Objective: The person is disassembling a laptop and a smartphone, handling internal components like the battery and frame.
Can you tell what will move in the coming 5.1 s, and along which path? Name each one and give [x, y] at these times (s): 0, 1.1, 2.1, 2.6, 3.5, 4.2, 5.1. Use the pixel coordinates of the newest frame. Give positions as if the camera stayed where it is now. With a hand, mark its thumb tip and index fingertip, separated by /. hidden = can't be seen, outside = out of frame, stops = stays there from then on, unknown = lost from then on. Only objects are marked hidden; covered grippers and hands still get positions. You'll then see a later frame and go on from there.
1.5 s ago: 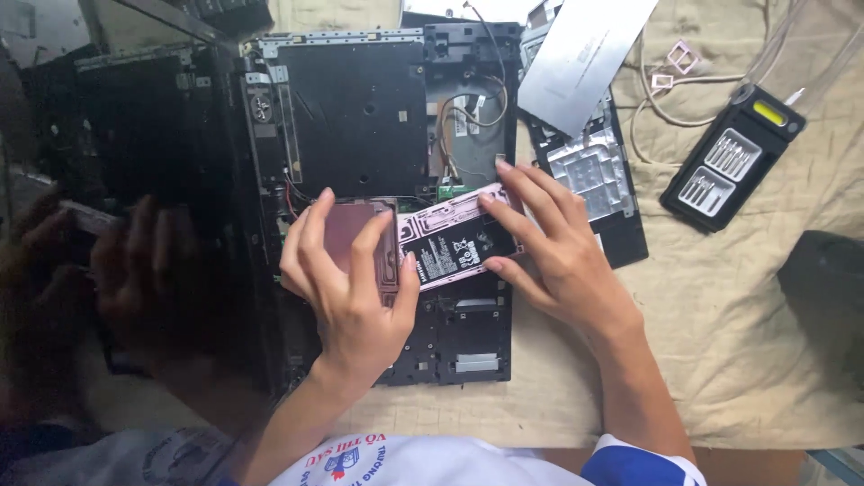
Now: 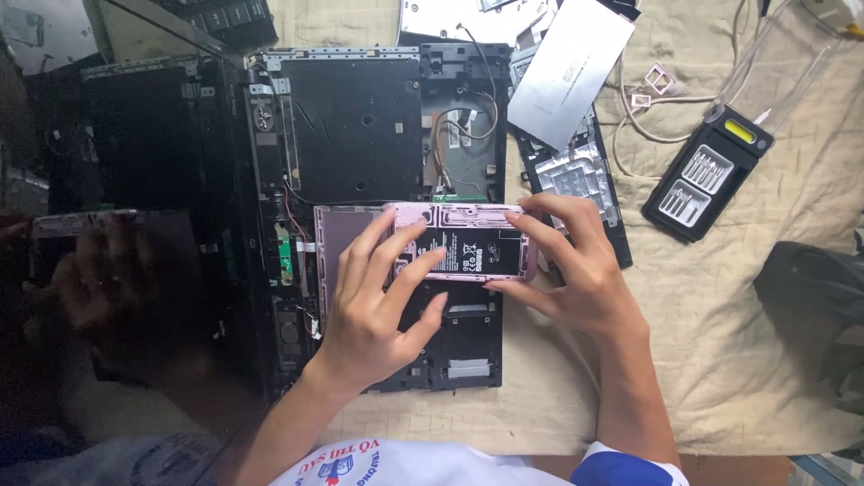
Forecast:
smartphone body with black battery: [464, 244] [476, 248] [480, 270] [478, 272] [481, 259] stops
pink phone frame piece with camera cutout: [412, 236] [423, 258] [421, 274] [419, 277] [405, 268] [406, 270] [402, 276]
pink phone lower frame piece: [505, 220] [510, 223] [516, 240] [514, 242] [523, 231] [541, 209] [570, 220]
left hand: [440, 294]/[439, 252] [454, 286]/[439, 228] [463, 311]/[446, 257] [464, 316]/[441, 264] [447, 293]/[422, 238] [450, 293]/[422, 237] [451, 307]/[416, 250]
right hand: [491, 281]/[508, 216] [486, 281]/[493, 218] [499, 301]/[512, 239] [498, 307]/[515, 246] [500, 302]/[528, 239] [509, 273]/[543, 208] [548, 287]/[581, 214]

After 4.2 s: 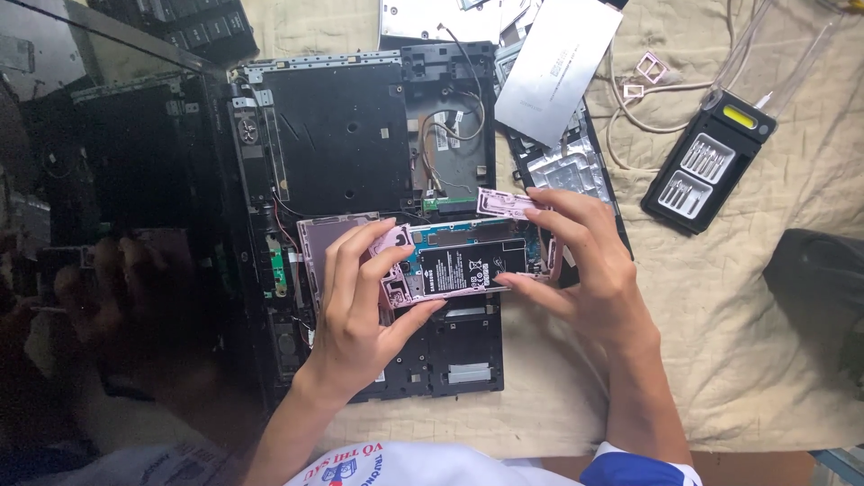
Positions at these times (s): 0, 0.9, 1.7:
pink phone lower frame piece: [527, 212] [555, 222] [555, 218]
right hand: [499, 278]/[528, 211] [536, 291]/[565, 216] [545, 282]/[570, 207]

